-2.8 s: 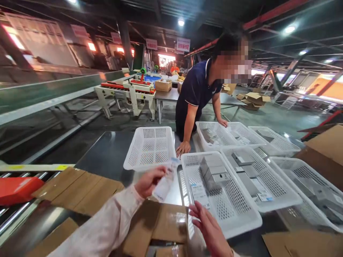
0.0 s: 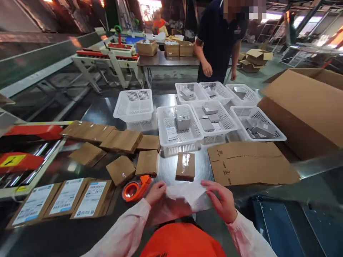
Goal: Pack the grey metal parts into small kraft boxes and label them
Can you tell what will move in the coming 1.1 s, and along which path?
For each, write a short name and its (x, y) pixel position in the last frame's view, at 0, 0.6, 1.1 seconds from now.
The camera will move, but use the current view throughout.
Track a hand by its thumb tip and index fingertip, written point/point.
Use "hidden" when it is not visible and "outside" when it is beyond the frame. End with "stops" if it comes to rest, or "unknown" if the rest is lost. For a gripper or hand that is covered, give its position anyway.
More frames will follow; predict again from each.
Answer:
white printed shipping label: (197, 196) (186, 163) (186, 163)
white label backing paper: (176, 194) (165, 208) (166, 206)
left hand: (170, 187)/(164, 190) (153, 212)/(150, 212) (162, 212)/(159, 213)
right hand: (206, 189)/(203, 190) (189, 159)/(194, 154) (188, 159)/(193, 155)

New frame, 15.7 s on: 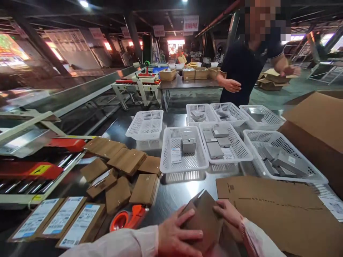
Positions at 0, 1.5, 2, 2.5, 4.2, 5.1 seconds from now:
small kraft box: (203, 220) (193, 208) (190, 212) (186, 215) (181, 222) (170, 239)
grey metal part: hidden (193, 205) (189, 207) (185, 209) hidden hidden
orange tape dispenser: (128, 219) (128, 219) (128, 219) (128, 219) (164, 244) outside
left hand: (192, 253)/(199, 254) (189, 226)/(186, 219) unknown

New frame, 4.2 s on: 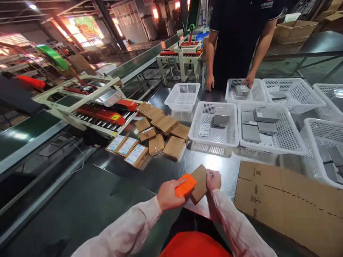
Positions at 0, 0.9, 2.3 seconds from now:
small kraft box: (199, 183) (188, 189) hidden
orange tape dispenser: (185, 186) (171, 212) (156, 217)
left hand: (182, 196)/(185, 179) (161, 233)/(170, 210) (150, 239)/(160, 216)
right hand: (208, 171)/(207, 170) (184, 188)/(191, 175) unknown

